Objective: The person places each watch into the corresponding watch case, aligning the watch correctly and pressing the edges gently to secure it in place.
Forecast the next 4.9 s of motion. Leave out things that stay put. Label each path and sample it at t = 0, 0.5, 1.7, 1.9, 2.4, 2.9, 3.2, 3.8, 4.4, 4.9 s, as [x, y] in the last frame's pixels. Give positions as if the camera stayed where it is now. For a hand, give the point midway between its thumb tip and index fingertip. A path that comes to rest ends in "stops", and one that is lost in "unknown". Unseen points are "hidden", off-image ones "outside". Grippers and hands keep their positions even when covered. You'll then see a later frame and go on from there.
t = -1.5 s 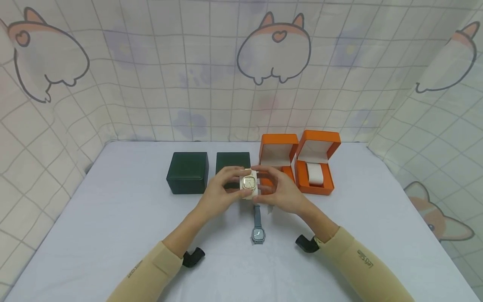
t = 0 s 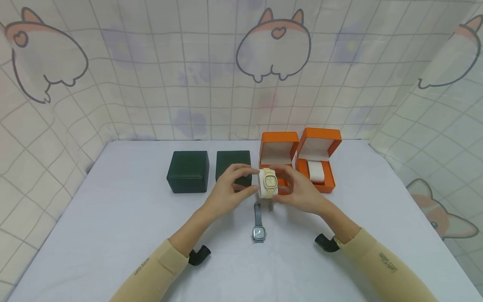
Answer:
cream watch on white cushion: [269, 183] [277, 178] stops
left hand: [257, 180] [256, 181] [258, 182] [260, 181] [263, 177] [265, 160] [262, 151] [265, 138] [270, 136] [271, 141]
right hand: [268, 181] [277, 177] [279, 174] [279, 174] [280, 174] [291, 156] [289, 144] [282, 136] [278, 138] [280, 141]

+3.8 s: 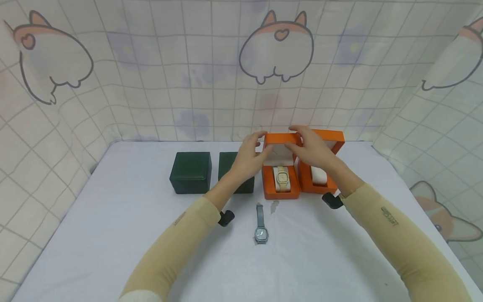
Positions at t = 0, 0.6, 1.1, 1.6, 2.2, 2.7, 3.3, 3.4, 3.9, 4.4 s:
left hand: [268, 139] [272, 137] [274, 142] [276, 149] [279, 152] [279, 156] [280, 159] stops
right hand: [285, 137] [281, 139] [282, 142] [283, 149] [282, 153] [282, 157] [283, 159] stops

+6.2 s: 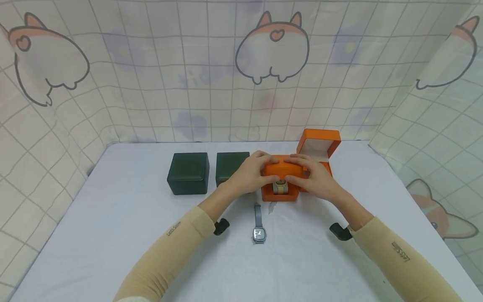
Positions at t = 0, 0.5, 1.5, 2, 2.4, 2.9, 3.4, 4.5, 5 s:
left hand: [277, 169] [277, 171] [277, 175] [276, 181] [276, 180] [276, 178] [275, 177] [271, 196] [268, 210]
right hand: [283, 168] [283, 171] [283, 174] [281, 179] [281, 178] [281, 176] [282, 175] [308, 168] [308, 171]

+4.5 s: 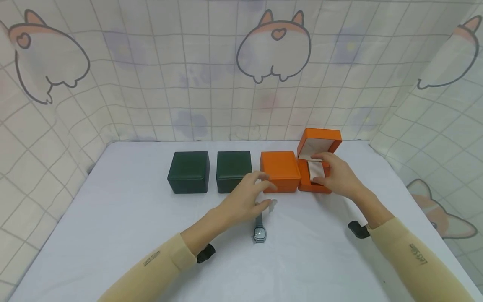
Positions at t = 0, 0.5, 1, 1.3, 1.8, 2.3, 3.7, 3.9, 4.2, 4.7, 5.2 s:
left hand: [272, 195] [269, 209] [265, 213] [264, 213] [262, 213] [260, 210] [259, 216] [262, 220] [264, 223] [265, 229] [265, 232]

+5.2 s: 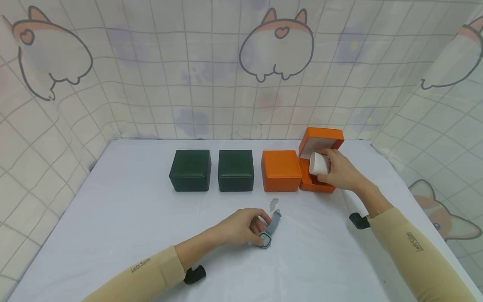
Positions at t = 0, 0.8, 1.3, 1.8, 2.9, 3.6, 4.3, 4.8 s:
blue-gray watch: [266, 237] [263, 233] [261, 228] [259, 225] [256, 207] [257, 204] [256, 201] [259, 203]
white watch cushion: [318, 164] [320, 166] [321, 168] [313, 171] [286, 185] [279, 190] [278, 192] [275, 195]
left hand: [265, 231] [263, 227] [262, 221] [259, 217] [256, 201] [256, 196] [256, 193] [259, 196]
right hand: [314, 163] [316, 166] [317, 167] [309, 171] [284, 184] [276, 189] [275, 191] [269, 192]

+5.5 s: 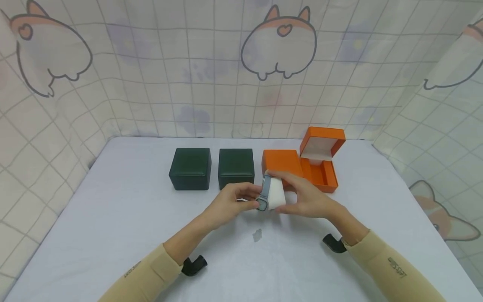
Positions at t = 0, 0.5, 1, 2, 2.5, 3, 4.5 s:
blue-gray watch: [262, 203] [263, 202] [261, 195] [259, 186] [257, 183] [257, 180] [261, 179]
white watch cushion: [276, 194] [276, 192] [276, 188] [272, 182] [270, 182] [269, 179] [269, 175]
left hand: [261, 197] [261, 197] [261, 195] [261, 185] [259, 183] [257, 182] [257, 177]
right hand: [269, 190] [268, 190] [267, 187] [266, 181] [266, 181] [267, 179] [265, 176]

